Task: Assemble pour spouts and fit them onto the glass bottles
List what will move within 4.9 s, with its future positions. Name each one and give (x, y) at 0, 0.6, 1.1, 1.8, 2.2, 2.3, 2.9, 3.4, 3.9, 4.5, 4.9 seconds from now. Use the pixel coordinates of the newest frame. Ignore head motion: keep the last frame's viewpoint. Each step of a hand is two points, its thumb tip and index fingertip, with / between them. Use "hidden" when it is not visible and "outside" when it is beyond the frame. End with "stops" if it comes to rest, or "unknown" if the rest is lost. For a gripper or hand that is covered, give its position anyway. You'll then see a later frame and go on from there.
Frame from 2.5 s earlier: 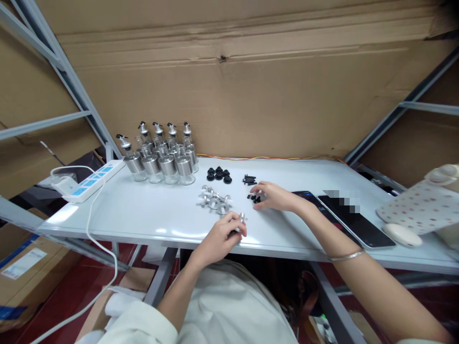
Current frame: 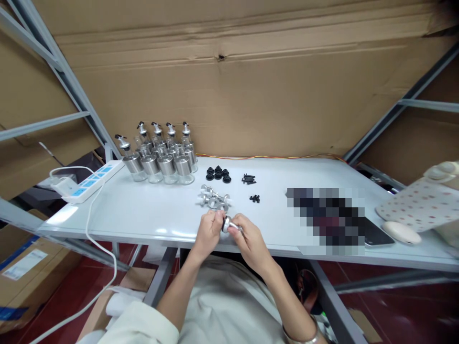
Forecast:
glass bottle with steel sleeve: (133, 163) (133, 163) (133, 163) (133, 163) (133, 163) (133, 163) (133, 163) (133, 163) (138, 173) (146, 193) (187, 207)
silver spout cover: (229, 224) (231, 219) (244, 218) (233, 223) (231, 219) (230, 216) (232, 214) (234, 211) (232, 211) (230, 210) (228, 209)
black spout stopper: (224, 225) (225, 219) (235, 216) (218, 181) stops
silver spout cover: (123, 142) (123, 142) (123, 142) (123, 142) (123, 142) (123, 142) (123, 142) (123, 142) (126, 151) (133, 169) (181, 179)
black spout lever: (118, 136) (118, 136) (118, 136) (118, 136) (118, 136) (118, 136) (118, 136) (118, 136) (121, 143) (127, 159) (179, 168)
left hand: (222, 209)/(224, 226) (222, 207)/(218, 224) (234, 215)/(233, 216) (215, 183)/(217, 183) (215, 181)/(217, 175) (217, 182)/(216, 178) (217, 190)/(214, 187) (131, 147)/(111, 141) unknown
right hand: (231, 226)/(232, 236) (233, 221)/(229, 222) (245, 209)/(243, 216) (237, 213)/(235, 214) (237, 213)/(234, 209) (238, 211)/(239, 206) (233, 216)/(237, 212) (237, 212)/(240, 209) (220, 207)/(227, 186) (210, 210)/(217, 186) (250, 194)/(252, 186)

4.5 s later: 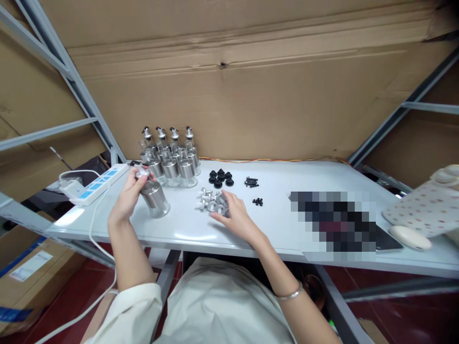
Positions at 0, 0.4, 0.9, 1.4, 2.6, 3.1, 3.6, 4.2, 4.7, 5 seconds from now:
glass bottle with steel sleeve: (153, 196) (192, 210) (251, 222) (249, 216) (250, 220) (246, 224) (249, 226) (246, 226) (250, 224) (248, 223)
silver spout cover: (141, 173) (186, 182) (255, 192) (260, 190) (261, 198) (259, 199) (261, 201) (261, 202) (281, 190) (279, 207)
black spout stopper: hidden hidden hidden hidden hidden hidden hidden hidden (273, 192) (271, 208)
black spout lever: (136, 163) (185, 172) (257, 181) (261, 179) (262, 188) (260, 189) (266, 192) (272, 195) (288, 183) (288, 202)
left hand: (147, 174)/(147, 172) (189, 185)/(192, 182) (257, 200)/(257, 188) (223, 189)/(222, 187) (266, 240)/(251, 196) (263, 240)/(255, 215) (259, 246)/(256, 221) (258, 248)/(257, 225) (263, 248)/(257, 222) (262, 249)/(248, 213)
right hand: (213, 212)/(220, 189) (253, 197)/(255, 189) (270, 213)/(264, 193) (255, 187)/(256, 175) (244, 200)/(249, 198) (237, 195)/(246, 200) (239, 218)/(247, 211) (248, 205)/(252, 193) (294, 185)/(263, 190) (282, 201)/(266, 205)

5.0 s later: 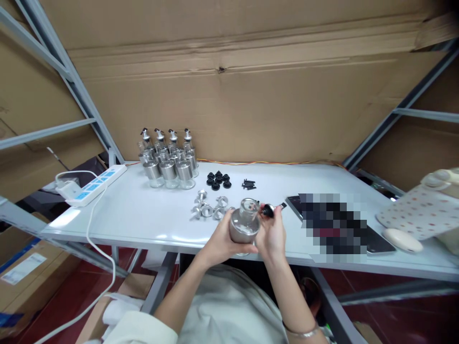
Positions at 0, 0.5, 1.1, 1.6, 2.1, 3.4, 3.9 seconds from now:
glass bottle with steel sleeve: (244, 225) (121, 157) (132, 167) (136, 169) stops
silver spout cover: (275, 209) (265, 208) (259, 208) (253, 208) (245, 213) (231, 235) (237, 230)
black spout stopper: (268, 210) (258, 209) (254, 208) (248, 209) hidden hidden (236, 238)
black spout lever: (283, 204) (276, 205) (273, 209) (268, 209) (252, 209) (231, 224) (237, 220)
left hand: (257, 251)/(245, 214) (137, 157)/(117, 155) (143, 168)/(128, 165) (120, 161)/(108, 161) (245, 228)/(244, 212) (243, 247)/(234, 248) (249, 241)/(246, 242)
right hand: (277, 203)/(263, 207) (265, 205)/(259, 202) (259, 206)/(261, 204) (254, 207)/(255, 203) (241, 212)/(241, 207) (236, 227)/(224, 216) (242, 221)/(234, 221)

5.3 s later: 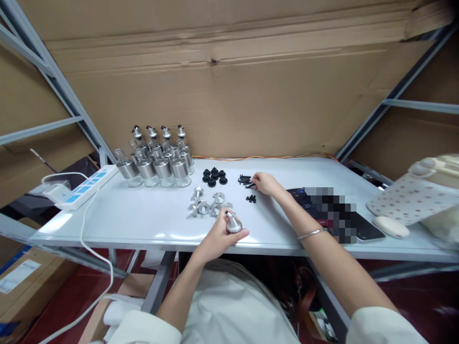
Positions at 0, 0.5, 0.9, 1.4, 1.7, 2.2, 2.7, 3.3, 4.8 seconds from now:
small black spout cap: (229, 212) (229, 212) (228, 212) (236, 207) hidden hidden hidden hidden (243, 212)
left hand: (248, 230)/(234, 221) (241, 230)/(230, 219) (244, 228)/(232, 220) (244, 228)/(244, 218) (239, 226)/(242, 220) (239, 219)/(240, 226) (242, 222)/(241, 229) stops
right hand: (255, 182)/(250, 185) (259, 186)/(251, 184) (254, 182)/(247, 183) (239, 205)/(233, 212) (236, 211)/(230, 211) (237, 213)/(233, 214) (242, 214)/(238, 214) stops

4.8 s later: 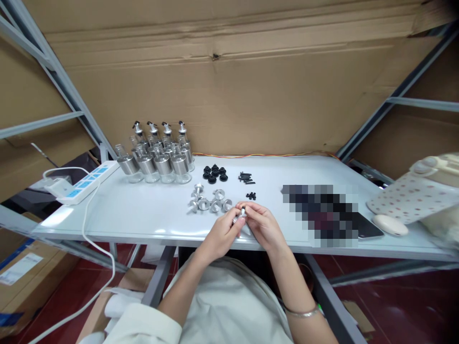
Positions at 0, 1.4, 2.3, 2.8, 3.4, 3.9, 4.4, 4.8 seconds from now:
small black spout cap: (243, 207) (257, 198) (261, 197) (259, 200) (257, 195) (256, 197) hidden hidden
left hand: (244, 217)/(244, 225) (246, 226)/(246, 227) (246, 226)/(246, 227) (246, 226)/(246, 227) (242, 222)/(236, 213) (243, 223)/(237, 214) (244, 224)/(238, 216) (248, 229)/(236, 217)
right hand: (244, 208)/(240, 208) (262, 200)/(255, 199) (264, 199)/(261, 198) (262, 201)/(258, 196) (268, 200)/(261, 196) (261, 201)/(255, 196) (258, 204)/(252, 202) (248, 207)/(248, 213)

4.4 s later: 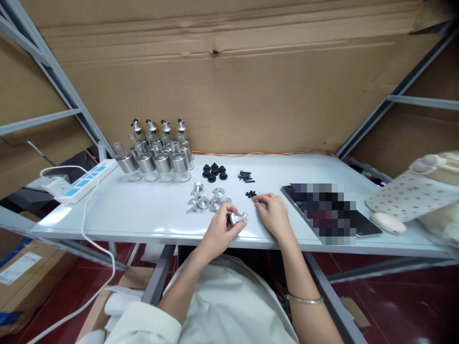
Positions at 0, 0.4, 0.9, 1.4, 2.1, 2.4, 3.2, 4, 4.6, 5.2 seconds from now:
silver spout cover: (237, 218) (238, 220) (247, 212) (246, 218) (242, 230) (245, 225) (241, 220) (261, 198) (261, 198) (252, 199)
black spout stopper: (229, 220) (230, 220) (241, 212) (240, 216) (236, 230) (241, 225) (237, 220) (183, 186) (208, 170) (204, 175)
left hand: (244, 222)/(237, 214) (247, 227)/(235, 216) (241, 216)/(243, 210) (243, 218)/(241, 220) (241, 214)/(229, 233) (236, 212)/(227, 229) (231, 211)/(229, 226) (184, 189)/(183, 189) (206, 174)/(210, 170) (199, 175)/(202, 173)
right hand: (257, 202)/(251, 201) (248, 205)/(248, 212) (248, 201)/(259, 222) (250, 208)/(256, 228) (242, 235)/(245, 238) (250, 217)/(257, 236) (244, 212)/(250, 234) (265, 202)/(259, 209) (261, 201)/(256, 205) (255, 203)/(253, 201)

